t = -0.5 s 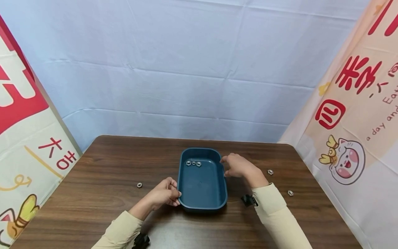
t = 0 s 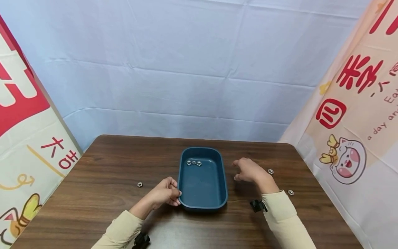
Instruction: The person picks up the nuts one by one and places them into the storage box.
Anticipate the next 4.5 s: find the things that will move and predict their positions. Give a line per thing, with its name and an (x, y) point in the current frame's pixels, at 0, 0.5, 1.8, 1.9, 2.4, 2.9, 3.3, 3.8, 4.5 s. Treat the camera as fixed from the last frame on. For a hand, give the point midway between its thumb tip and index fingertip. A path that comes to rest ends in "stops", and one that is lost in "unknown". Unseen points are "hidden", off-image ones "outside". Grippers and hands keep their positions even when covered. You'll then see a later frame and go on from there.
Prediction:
right hand: (238, 171) (248, 177) (269, 176) (269, 174) (276, 168) (278, 171) (274, 172) (272, 174) (270, 168)

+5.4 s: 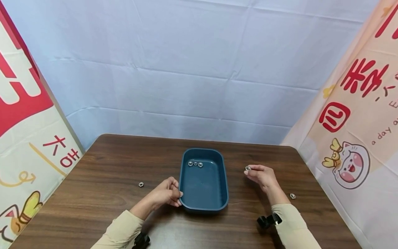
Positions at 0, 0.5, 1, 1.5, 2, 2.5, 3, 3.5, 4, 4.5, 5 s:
silver hex nut: (248, 168) (235, 163) (222, 163) (211, 162) (201, 160) (196, 164) (189, 169) stops
right hand: (251, 169) (239, 164) (227, 164) (215, 163) (206, 161) (200, 166) (194, 170) (195, 167) (196, 168) (205, 174) (219, 177)

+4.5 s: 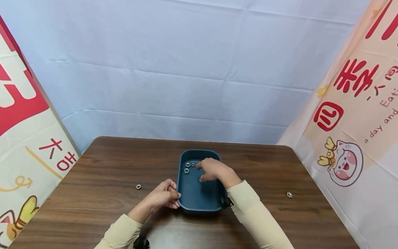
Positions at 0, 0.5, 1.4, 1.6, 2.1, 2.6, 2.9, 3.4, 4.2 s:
right hand: (202, 175) (216, 178) (239, 181) (243, 183) (253, 186) (264, 188) (270, 189) (279, 185) unknown

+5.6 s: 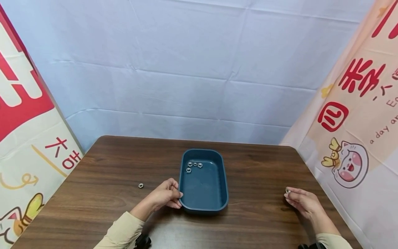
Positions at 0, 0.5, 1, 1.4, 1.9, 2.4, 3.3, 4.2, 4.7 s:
silver hex nut: (288, 191) (274, 184) (257, 176) (244, 171) (231, 167) (219, 165) (208, 162) (199, 165) (193, 171)
right hand: (290, 191) (277, 184) (260, 177) (249, 171) (236, 168) (224, 166) (212, 164) (204, 167) (200, 170)

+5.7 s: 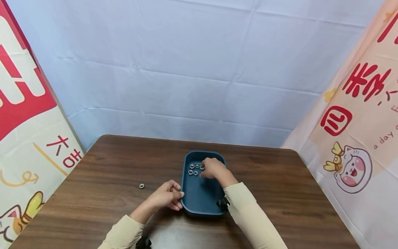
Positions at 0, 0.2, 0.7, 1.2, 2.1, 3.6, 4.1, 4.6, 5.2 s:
left hand: (187, 191) (187, 191) (185, 191) (186, 190) (181, 190) (154, 187) (147, 186) (146, 192) (147, 191)
right hand: (205, 170) (208, 171) (218, 176) (229, 182) (232, 195) stops

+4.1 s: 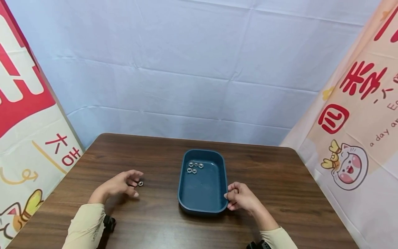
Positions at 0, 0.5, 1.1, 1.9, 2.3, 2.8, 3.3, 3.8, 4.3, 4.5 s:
silver hex nut: (141, 183) (142, 185) (141, 187) (145, 184) (150, 178) (155, 175) (165, 172) (175, 167) (183, 162) (187, 160)
left hand: (146, 184) (145, 189) (146, 189) (149, 186) (155, 180) (162, 177) (171, 174) (180, 170) (189, 163) (193, 162)

